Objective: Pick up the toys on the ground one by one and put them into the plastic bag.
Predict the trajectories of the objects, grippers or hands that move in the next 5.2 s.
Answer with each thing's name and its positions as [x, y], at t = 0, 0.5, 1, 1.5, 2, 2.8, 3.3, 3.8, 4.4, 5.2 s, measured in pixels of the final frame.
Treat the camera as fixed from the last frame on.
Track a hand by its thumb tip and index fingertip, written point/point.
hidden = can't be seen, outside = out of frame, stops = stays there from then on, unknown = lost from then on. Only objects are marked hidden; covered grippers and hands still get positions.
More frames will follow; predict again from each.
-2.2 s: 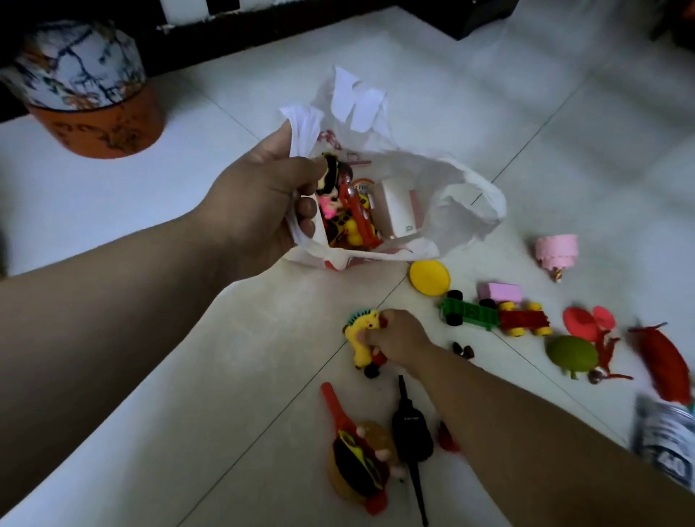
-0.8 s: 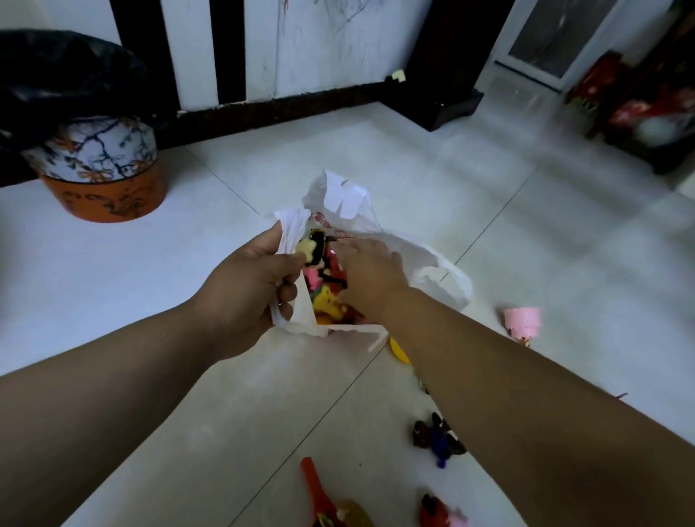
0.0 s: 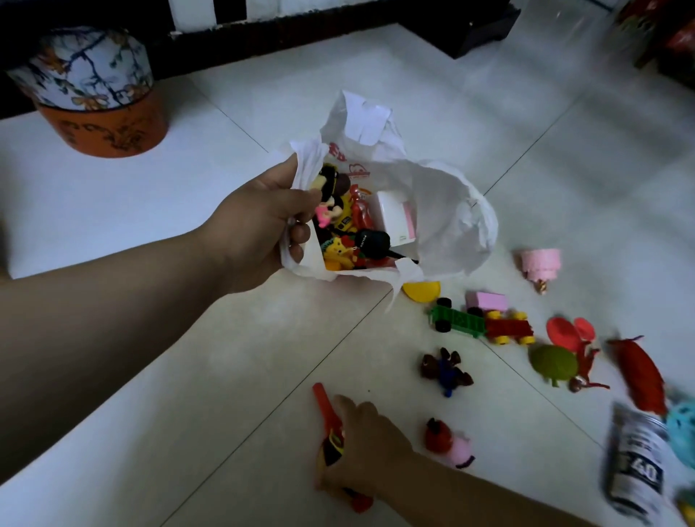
white plastic bag: [391, 206] [385, 200] [373, 181] [398, 200] [407, 220] [407, 228] [394, 201] [376, 207] [415, 198] [425, 208]
toy burger with red pan: [337, 454] [375, 374] [363, 199] [360, 226] stops
red and pink apple toy: [446, 442] [446, 442] [446, 442] [446, 442] [448, 438] [448, 369] [445, 240] [365, 182] stops
blue and brown toy figure: [446, 372] [446, 372] [446, 372] [446, 372] [446, 372] [422, 318] [404, 276] hidden hidden hidden
green and red toy train: [482, 324] [482, 324] [482, 324] [482, 324] [482, 324] [482, 324] [482, 324] [482, 324] [482, 324] [481, 342]
left hand: [318, 202]/[333, 158] [310, 195]/[320, 151] [315, 185]/[331, 149] [332, 196]/[350, 161] [360, 197]/[389, 158] [358, 212]/[387, 176] [359, 212]/[383, 170] [344, 196]/[356, 153] [371, 201]/[402, 155] [372, 204]/[393, 158]
right hand: [312, 485]/[336, 391] [368, 368]/[373, 334] [368, 166]/[365, 187] [426, 191]/[464, 161] [427, 458]/[432, 399] [448, 378]/[451, 358] [390, 280]/[394, 251] [367, 188]/[397, 165] [448, 167]/[493, 92] [440, 345]/[445, 324]

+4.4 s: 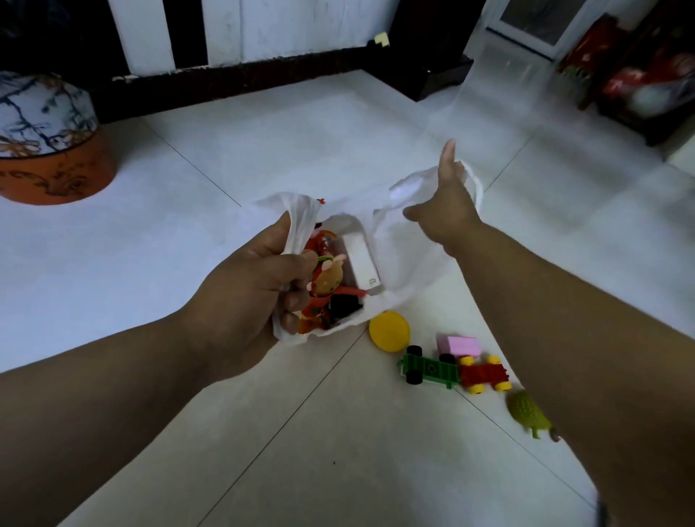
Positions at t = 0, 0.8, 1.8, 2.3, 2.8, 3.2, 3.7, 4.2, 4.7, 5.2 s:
white plastic bag: [369, 250] [374, 268] [372, 247] [375, 244] [379, 256] [387, 256] [386, 257] [388, 257] [384, 258] [383, 244]
green and red toy train: [456, 372] [458, 395] [339, 260] [348, 238] [362, 252] stops
pink toy block: [459, 346] [459, 346] [459, 346] [459, 346] [446, 347] [422, 368] [388, 346] [411, 331] [410, 365] [390, 254]
yellow toy plate: [389, 330] [389, 330] [389, 330] [389, 330] [389, 330] [389, 330] [385, 329] [383, 328] [387, 354] [339, 256]
left hand: [314, 262]/[342, 215] [315, 266]/[336, 215] [300, 237]/[323, 184] [309, 226]/[324, 173] [308, 226]/[329, 188] [303, 223]/[318, 215] [311, 230]/[325, 216] [304, 222]/[325, 201] [301, 223]/[322, 214] [302, 219]/[324, 180]
right hand: [406, 213]/[445, 140] [412, 399]/[416, 373] [329, 273]/[321, 226] [367, 271]/[350, 240] [457, 361]/[450, 322] [410, 373]/[417, 367] [376, 345]/[392, 336] [401, 320]/[402, 324] [401, 349]/[401, 365] [374, 240]/[372, 246]

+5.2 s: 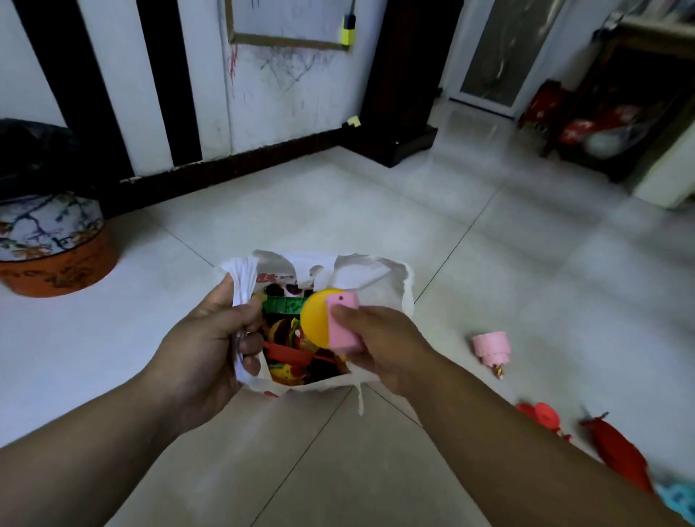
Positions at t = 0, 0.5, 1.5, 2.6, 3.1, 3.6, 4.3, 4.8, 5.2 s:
white plastic bag: [331, 315] [331, 320] outside [688, 282] [670, 296] [668, 282] [664, 286] [660, 298] [659, 284]
yellow toy plate: [324, 317] [653, 341] stops
red toy cake stand: [539, 416] [539, 416] [539, 416] [539, 416] [537, 418] [647, 313] hidden hidden hidden
red action figure: [560, 458] [560, 458] [560, 458] [560, 458] [560, 458] [560, 458] [562, 452] [614, 427] [669, 305]
left hand: [260, 301]/[277, 268] [266, 297]/[278, 257] [668, 103]/outside [690, 267]/outside [657, 280]/outside [623, 262]/[667, 259] [632, 269]/[672, 257] [641, 269]/[691, 261] [640, 268]/[686, 258]
right hand: [331, 309]/[334, 313] [394, 302]/[407, 277] outside outside [558, 405]/[576, 403] [660, 296]/[661, 308] [559, 449]/[580, 460] [589, 421]/[593, 417] [656, 303]/[652, 305]

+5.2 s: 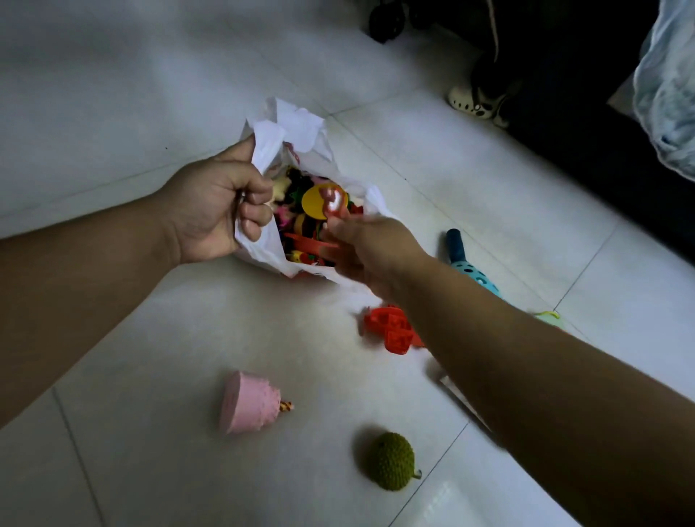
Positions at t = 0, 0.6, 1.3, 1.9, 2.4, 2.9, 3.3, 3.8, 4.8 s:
white plastic bag: [309, 201] [318, 219] [295, 196] [335, 204] [335, 217] [339, 210] [337, 217] [337, 220] [310, 181]
red action figure: [336, 212] [305, 227] stops
pink toy cake: [251, 403] [238, 403] [308, 199] [289, 218] [289, 218] [289, 218] [289, 218] [289, 218] hidden
green toy durian: [391, 461] [391, 461] [391, 461] [391, 461] [382, 455] [344, 239] [371, 276] stops
red toy airplane: [393, 327] [393, 327] [393, 327] [393, 327] [393, 327] [393, 327] [393, 327] [385, 328] [302, 184]
left hand: [270, 193]/[297, 137] [268, 200]/[298, 152] [261, 206]/[289, 154] [267, 217]/[293, 162] [275, 211]/[304, 162] [282, 204]/[310, 158] [287, 209]/[317, 166] [287, 207]/[318, 157] [268, 205]/[303, 139]
right hand: [326, 224]/[323, 225] [248, 436]/[229, 384] [286, 182]/[295, 187] [387, 172]/[416, 132] [369, 490]/[365, 410] [344, 204]/[337, 219] [362, 306]/[362, 301] [388, 353]/[384, 320] [294, 163]/[300, 182]

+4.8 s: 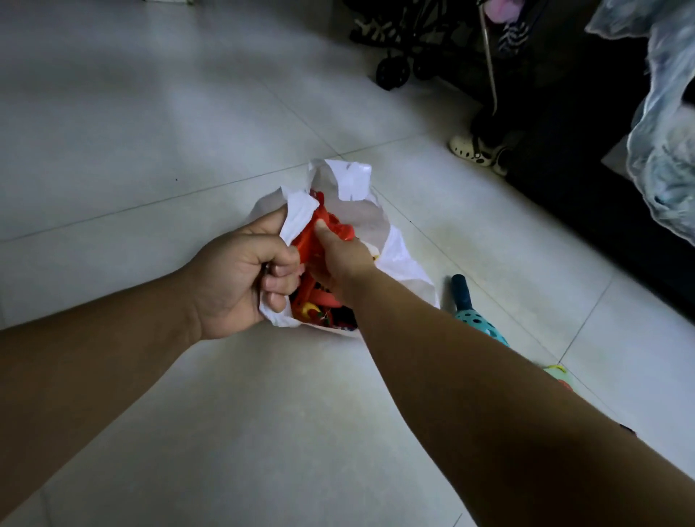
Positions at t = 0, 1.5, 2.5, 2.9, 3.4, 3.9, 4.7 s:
white plastic bag: [342, 244] [361, 262] [365, 267] [373, 270] [371, 272] [349, 284] [341, 278]
clear labeled tube with silver cap: hidden [452, 325] [361, 310] stops
teal perforated cone catcher: [476, 323] [476, 323] [476, 323] [471, 346] [546, 313] [417, 272] [334, 262]
left hand: [297, 267]/[338, 203] [331, 270]/[363, 202] [322, 255]/[350, 183] [324, 255]/[355, 186] [325, 265]/[342, 193] [299, 260]/[308, 192] [323, 252]/[346, 186]
right hand: [314, 213]/[316, 228] [418, 347]/[440, 274] [492, 308]/[471, 285] [504, 342]/[495, 329] [626, 305]/[597, 297] [487, 244]/[473, 256] [356, 227]/[354, 214]

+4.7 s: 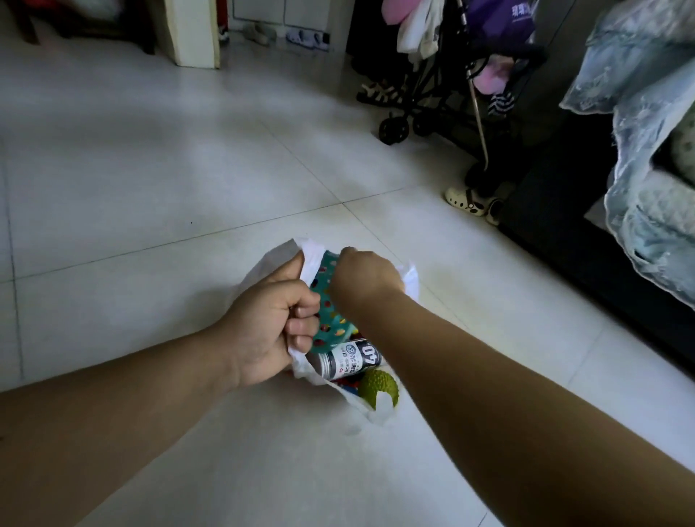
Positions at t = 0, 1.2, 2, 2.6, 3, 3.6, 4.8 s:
white plastic bag: [331, 326] [438, 333] [516, 353] [515, 356] [511, 359] [502, 362] [503, 357]
teal perforated cone catcher: [331, 304] [397, 302] stops
blue and yellow toy phone: [511, 454] [511, 454] [511, 454] [497, 447] [657, 349] hidden hidden
green picture cards on a ring: [551, 445] [551, 445] [551, 445] [551, 445] [551, 445] [551, 445] [577, 438]
left hand: [317, 302]/[339, 248] [434, 185]/[424, 194] [491, 282]/[465, 238] [485, 283]/[478, 244] [483, 285]/[459, 243] [470, 282]/[462, 249] [475, 291]/[476, 255]
right hand: [349, 278]/[348, 266] [536, 192]/[532, 187] [601, 284]/[587, 273] [494, 449]/[498, 433] [649, 338]/[665, 308] [545, 309]/[537, 285] [569, 422]/[590, 436]

